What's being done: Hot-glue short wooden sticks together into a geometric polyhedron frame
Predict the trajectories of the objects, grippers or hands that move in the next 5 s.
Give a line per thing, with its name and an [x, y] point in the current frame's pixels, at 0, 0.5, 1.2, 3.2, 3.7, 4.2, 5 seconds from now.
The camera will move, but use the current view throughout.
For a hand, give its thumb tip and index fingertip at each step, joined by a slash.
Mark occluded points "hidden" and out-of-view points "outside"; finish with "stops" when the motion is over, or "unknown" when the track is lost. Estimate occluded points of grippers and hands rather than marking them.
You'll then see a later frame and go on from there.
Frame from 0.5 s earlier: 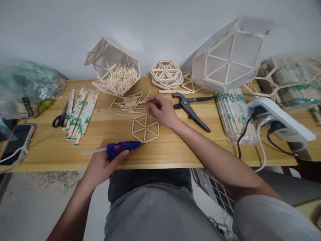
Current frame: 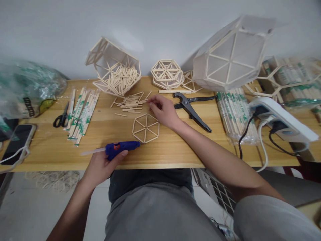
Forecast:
blue hot glue gun: [120, 147] [121, 147] [122, 145] hidden [122, 146] [128, 144] [136, 142]

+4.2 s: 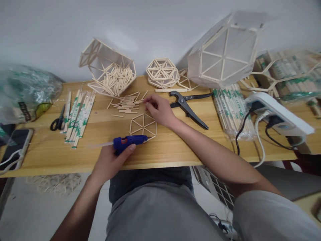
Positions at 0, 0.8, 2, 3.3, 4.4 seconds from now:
blue hot glue gun: [125, 145] [134, 142] [134, 142] [134, 142] [127, 136]

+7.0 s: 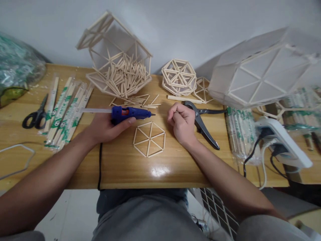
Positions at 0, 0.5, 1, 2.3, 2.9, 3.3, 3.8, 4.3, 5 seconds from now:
blue hot glue gun: [129, 113] [128, 113] [127, 110] hidden [143, 136] [139, 128] [131, 117] [128, 116] [131, 112]
right hand: [171, 116]/[169, 119] [168, 115]/[166, 117] [163, 115]/[161, 118] [159, 127]/[163, 130] [158, 124]/[162, 126] [159, 122]/[163, 125] [168, 114]/[168, 116] [162, 118]/[162, 115] [158, 130]/[149, 130]

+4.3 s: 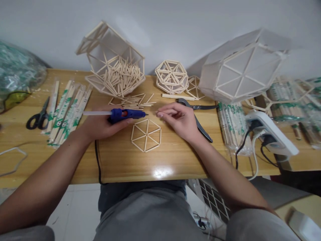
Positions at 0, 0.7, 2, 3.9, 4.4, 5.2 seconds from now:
left hand: [132, 121]/[124, 120] [133, 117]/[129, 116] [131, 116]/[127, 117] stops
right hand: [157, 114]/[158, 112] [154, 126]/[146, 127] [151, 119]/[152, 121] [161, 115]/[162, 117] [172, 161]/[174, 161] [156, 133]/[158, 129]

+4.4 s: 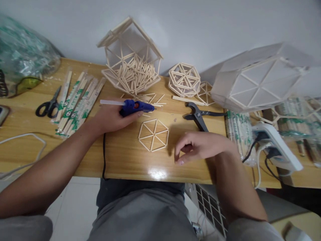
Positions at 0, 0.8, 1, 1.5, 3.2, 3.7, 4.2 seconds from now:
blue hot glue gun: [136, 106] [136, 109] [136, 110] [138, 114] hidden [125, 119] [124, 118]
right hand: [179, 164]/[179, 164] [162, 134]/[165, 130] [165, 133]/[166, 129] [158, 136]/[166, 128] [167, 120]/[162, 122] stops

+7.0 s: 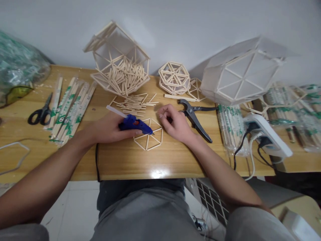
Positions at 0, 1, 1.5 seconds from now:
blue hot glue gun: [135, 125] [145, 139] [146, 141]
left hand: [140, 133]/[131, 134] [147, 148]/[140, 145] [148, 150]/[146, 145]
right hand: [160, 115]/[158, 115] [158, 111]/[155, 108] [159, 110]/[156, 109]

